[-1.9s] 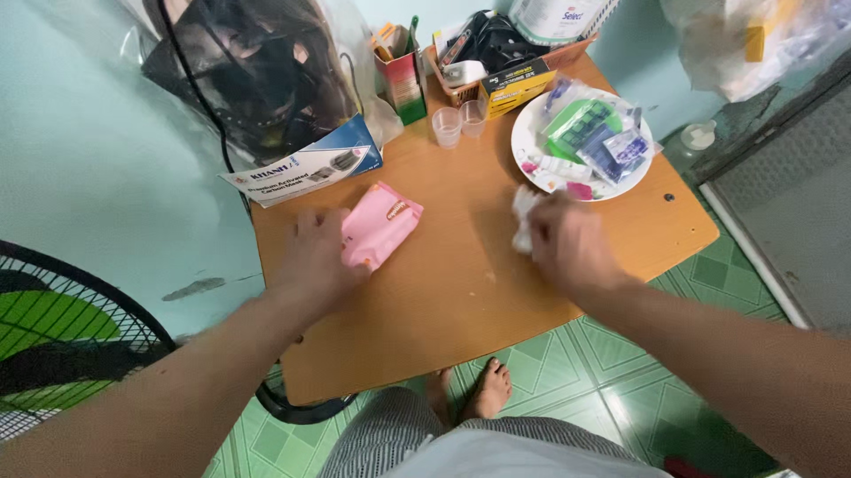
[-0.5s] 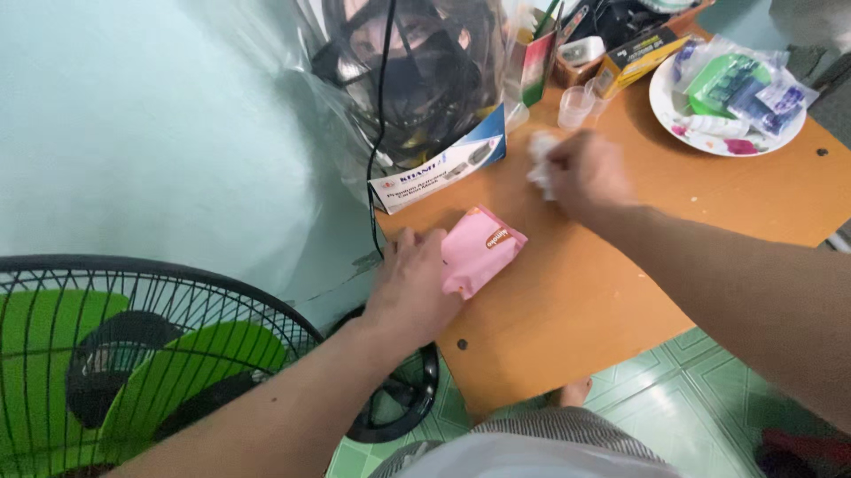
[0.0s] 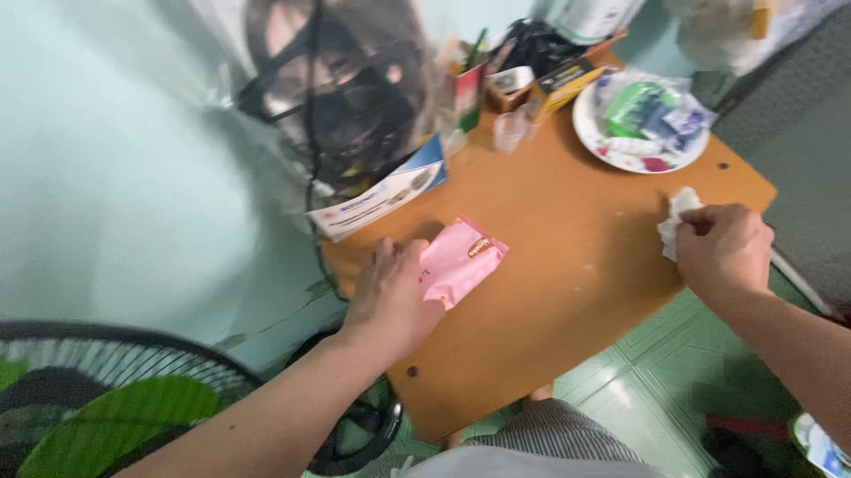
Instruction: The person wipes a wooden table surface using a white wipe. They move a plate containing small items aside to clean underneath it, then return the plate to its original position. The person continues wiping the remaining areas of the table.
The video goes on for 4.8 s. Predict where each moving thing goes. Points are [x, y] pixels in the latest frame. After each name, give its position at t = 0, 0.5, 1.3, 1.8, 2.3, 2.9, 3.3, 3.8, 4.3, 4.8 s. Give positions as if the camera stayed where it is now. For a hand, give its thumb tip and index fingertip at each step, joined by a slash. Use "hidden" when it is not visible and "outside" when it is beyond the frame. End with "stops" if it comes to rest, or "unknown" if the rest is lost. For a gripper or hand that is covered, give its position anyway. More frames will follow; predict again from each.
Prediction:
white wipe: [678, 220] [701, 194] [708, 140] [735, 210] [607, 283] [506, 225] [490, 277] [492, 242] [511, 231] [504, 198]
pink pack of wet wipes: [457, 263] [606, 217] [642, 208] [648, 203] stops
left hand: [434, 302]/[420, 247] [568, 251]/[574, 192] [613, 240]/[588, 200] [584, 253]/[576, 225] [495, 299]/[498, 293] [453, 321]/[453, 316] [449, 310]/[450, 303] [470, 263]/[465, 258] [472, 268]/[467, 261] [435, 286]/[435, 281]
right hand: [664, 225]/[662, 220] [726, 197]/[719, 187] [722, 136]/[718, 130] [750, 209]/[750, 204] [613, 279]/[617, 278] [506, 225]/[505, 221] [500, 274]/[495, 272] [509, 226]/[502, 224] [525, 230]/[516, 229] [512, 193]/[507, 190]

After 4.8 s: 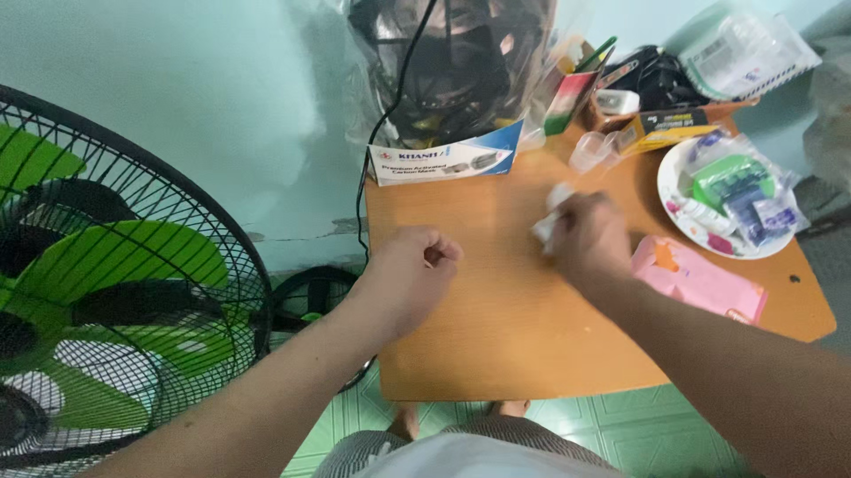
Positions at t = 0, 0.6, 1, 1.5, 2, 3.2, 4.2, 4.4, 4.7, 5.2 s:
white wipe: [551, 219] [538, 238] [547, 262] [514, 221] [503, 282] [440, 285] [699, 339] [791, 326] [777, 320] [717, 293]
pink pack of wet wipes: [699, 281] [699, 281] [699, 281] [699, 281] [699, 281] [699, 281] [699, 281] [715, 303] [692, 296] [564, 240]
left hand: [449, 265]/[451, 261] [421, 253]/[425, 254] [424, 251]/[428, 250] [415, 262]/[419, 264] [399, 273]/[402, 276] [420, 286]/[424, 291] [612, 293]/[635, 259] [673, 302]/[725, 273] [658, 316]/[690, 272] [552, 260]/[553, 208]
right hand: [561, 218]/[558, 213] [536, 235]/[533, 231] [542, 276]/[550, 270] [517, 223]/[518, 216] [506, 284]/[511, 278] [434, 300]/[425, 273] [708, 351]/[710, 343] [808, 343]/[802, 336] [798, 329]/[789, 315] [733, 309]/[725, 298]

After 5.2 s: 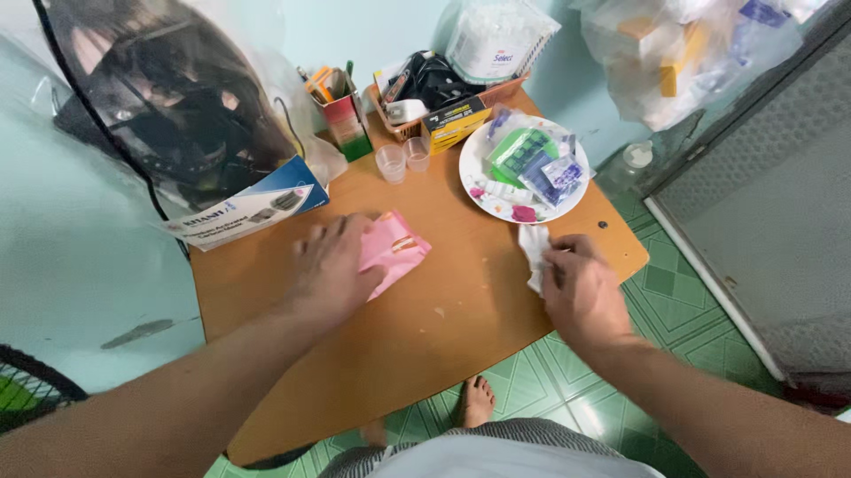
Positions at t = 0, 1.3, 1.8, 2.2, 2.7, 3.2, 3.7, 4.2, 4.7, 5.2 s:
white wipe: [535, 256] [464, 290] [454, 302] [463, 306] [456, 282] [429, 290] [440, 260] [396, 225] [353, 205] [367, 215]
pink pack of wet wipes: [386, 252] [233, 281] stops
left hand: [379, 275]/[365, 227] [331, 366]/[324, 371] [323, 359]/[317, 359] [324, 359]/[318, 360] [326, 364]/[318, 363] [418, 338]/[426, 288] [456, 315]/[446, 257] [438, 268]/[409, 222] [392, 237]/[361, 199] [388, 261]/[375, 215]
right hand: [548, 268]/[544, 258] [477, 325]/[467, 288] [467, 330]/[461, 274] [426, 361]/[445, 299] [417, 345]/[441, 277] [496, 329]/[499, 272] [535, 341]/[600, 273] [514, 341]/[601, 262] [513, 355]/[584, 256] [496, 345]/[584, 252]

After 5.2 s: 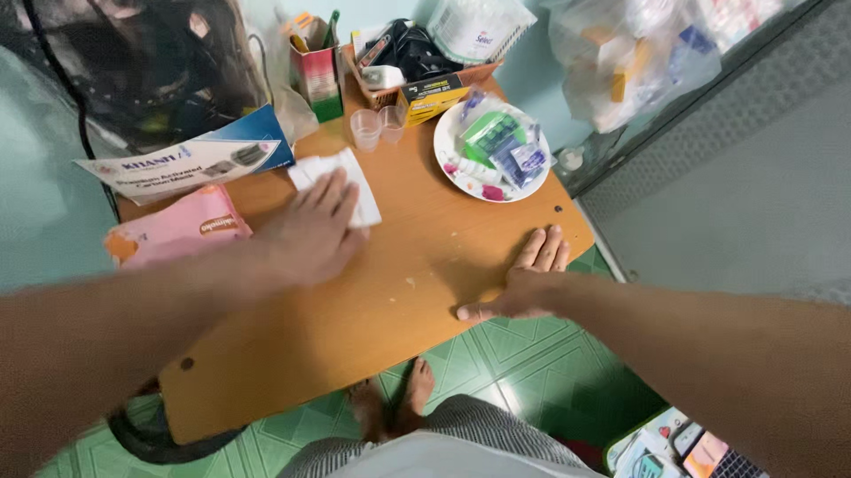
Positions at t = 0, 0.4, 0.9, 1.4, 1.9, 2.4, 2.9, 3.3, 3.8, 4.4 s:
white wipe: [335, 186] [390, 245] [236, 309] [304, 324] [362, 315] [223, 365] [170, 392] [151, 351] [237, 314] [315, 229]
left hand: [355, 236]/[341, 188] [407, 296]/[407, 246] [286, 357]/[258, 298] [337, 378]/[320, 318] [411, 364]/[376, 306] [302, 346]/[228, 336] [252, 416]/[232, 381] [237, 359]/[170, 332] [312, 344]/[268, 301] [375, 261]/[342, 222]

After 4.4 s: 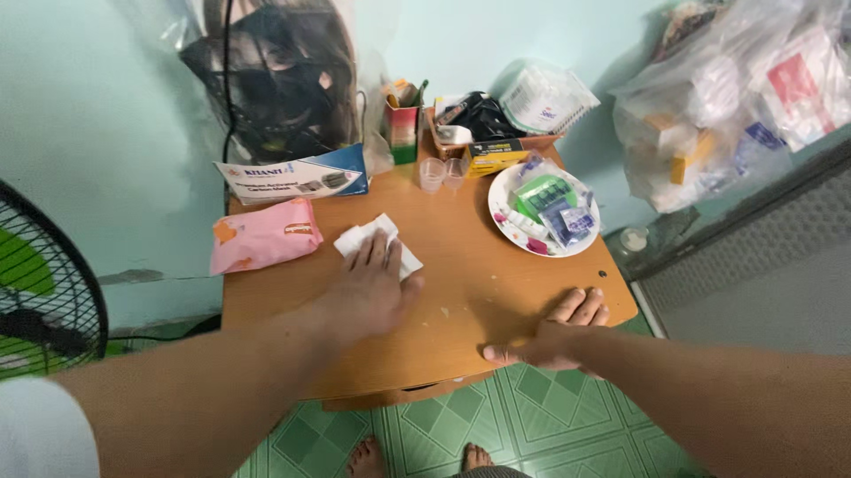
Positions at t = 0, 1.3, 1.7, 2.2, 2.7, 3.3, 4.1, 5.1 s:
white wipe: [376, 244] [425, 275] [268, 323] [252, 362] [344, 340] [354, 346] [411, 362] [586, 252]
white floral plate with small items: [544, 210] [544, 210] [544, 210] [544, 210] [552, 225] [415, 265] [406, 267] [406, 267]
left hand: [421, 281]/[399, 244] [434, 332]/[433, 284] [303, 371]/[287, 318] [285, 407]/[268, 352] [362, 388]/[350, 335] [374, 403]/[361, 347] [334, 388]/[346, 354] [313, 388]/[306, 390]
right hand: [487, 357]/[582, 296] [487, 361]/[583, 294] [489, 367]/[586, 299] [552, 271]/[568, 282] [573, 265]/[570, 272] [457, 298]/[453, 313] [443, 427]/[427, 373] [543, 288]/[570, 255]

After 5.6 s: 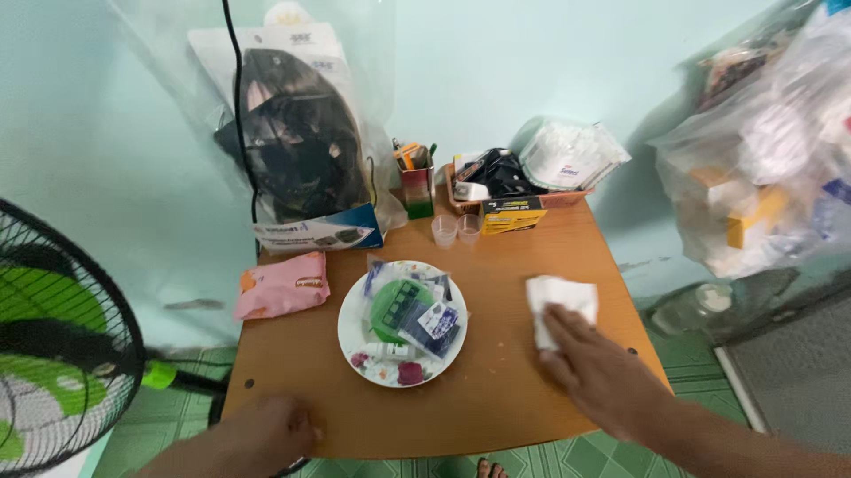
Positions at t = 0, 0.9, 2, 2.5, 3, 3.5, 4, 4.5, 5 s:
white wipe: [561, 307] [605, 270] [540, 239] [571, 215] [574, 210] [569, 213] [554, 232] [529, 251] [517, 258]
left hand: [308, 438]/[292, 441] [358, 401]/[339, 410] [358, 391]/[344, 404] [361, 389]/[344, 405] [365, 389]/[343, 404] [361, 388]/[347, 399] [361, 394]/[342, 408] [360, 394]/[347, 405] [360, 394]/[354, 401]
right hand: [544, 358]/[549, 312] [557, 328]/[555, 285] [535, 278]/[533, 248] [568, 248]/[564, 218] [592, 242]/[572, 217] [588, 245]/[575, 233] [574, 259]/[557, 240] [556, 288]/[542, 260] [553, 291]/[521, 268]

